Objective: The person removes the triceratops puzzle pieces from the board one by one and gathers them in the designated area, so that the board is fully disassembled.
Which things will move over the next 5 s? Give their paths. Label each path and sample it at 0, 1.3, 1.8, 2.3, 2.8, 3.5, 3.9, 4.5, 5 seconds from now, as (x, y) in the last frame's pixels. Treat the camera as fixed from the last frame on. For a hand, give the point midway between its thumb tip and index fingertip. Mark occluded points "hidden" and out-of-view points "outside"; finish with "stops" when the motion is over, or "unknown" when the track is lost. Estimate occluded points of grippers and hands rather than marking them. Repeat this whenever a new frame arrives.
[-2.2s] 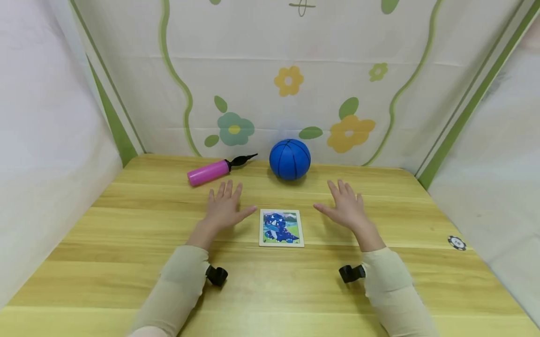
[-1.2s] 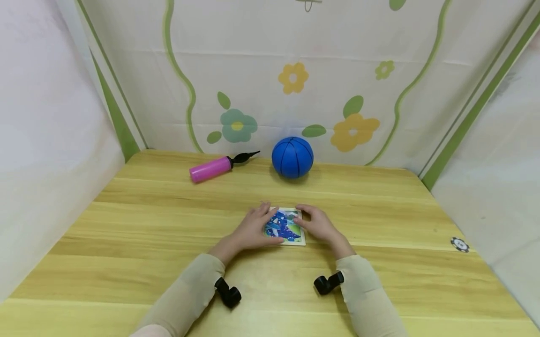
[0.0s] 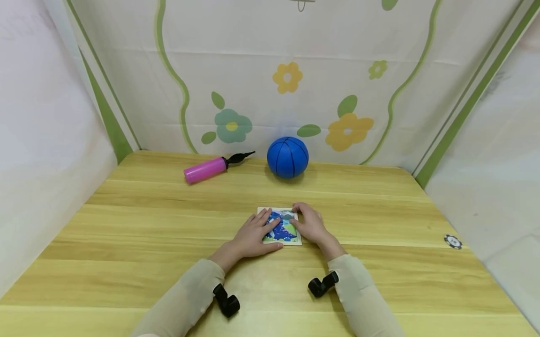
gray and teal corner puzzle piece: (289, 215) (303, 207) (350, 205) (363, 206) stops
right hand: (291, 216) (307, 206) (355, 203) (369, 205) (369, 206) (367, 202) (342, 199) (301, 207) (285, 218)

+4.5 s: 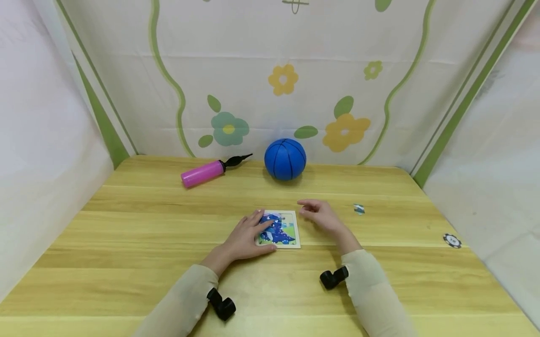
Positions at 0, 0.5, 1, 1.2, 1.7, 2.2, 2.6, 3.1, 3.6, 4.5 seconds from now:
right hand: (299, 208) (283, 220) (281, 221) (281, 221) (281, 220) (282, 221) (282, 222) (282, 221) (281, 218) (280, 217)

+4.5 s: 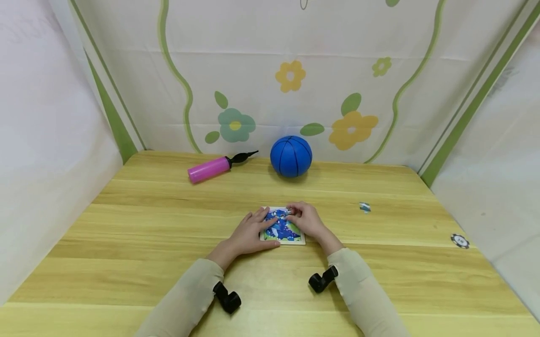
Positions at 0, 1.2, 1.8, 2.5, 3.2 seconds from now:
blue and white edge puzzle piece: (283, 213) (346, 196) (346, 202) (344, 204) (342, 204)
right hand: (286, 214) (352, 196) (352, 202) (351, 205) (350, 197)

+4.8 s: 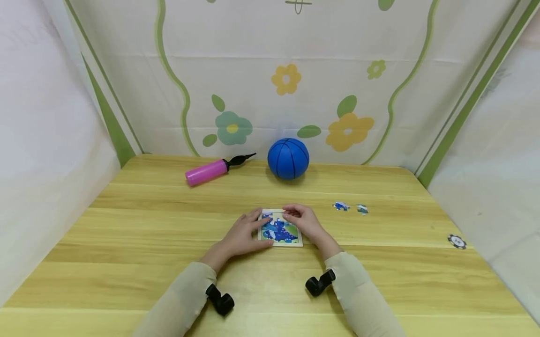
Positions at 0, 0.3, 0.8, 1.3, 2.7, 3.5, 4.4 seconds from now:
blue and white corner puzzle piece: (267, 215) (267, 215) (267, 215) (268, 217) (268, 216) (274, 209) (320, 197)
right hand: (283, 213) (282, 213) (273, 220) (271, 221) (269, 215) (277, 210) (325, 198)

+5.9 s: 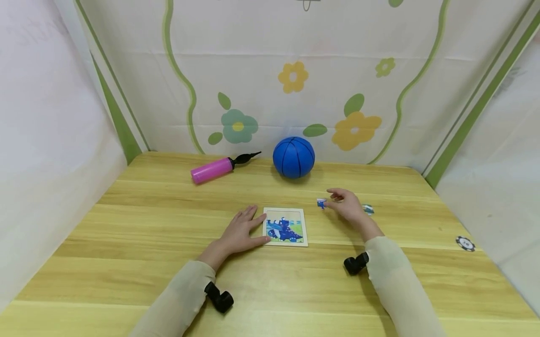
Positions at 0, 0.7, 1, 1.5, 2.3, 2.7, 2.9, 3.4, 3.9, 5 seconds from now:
green and light blue puzzle piece: (296, 225) (296, 225) (296, 225) (296, 225) (296, 225) (296, 226) (296, 225) (295, 225) (293, 225) (321, 215)
right hand: (326, 198) (307, 215) (299, 226) (298, 229) (298, 229) (298, 229) (298, 228) (297, 227) (296, 228) (326, 218)

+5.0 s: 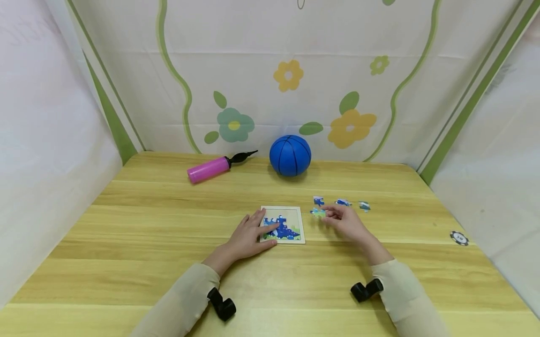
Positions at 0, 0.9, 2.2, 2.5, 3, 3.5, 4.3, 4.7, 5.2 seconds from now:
green and light blue puzzle piece: (318, 213) (373, 216) (369, 221) stops
right hand: (323, 215) (379, 218) (377, 220) (375, 213) (337, 204) (298, 212) (285, 225) stops

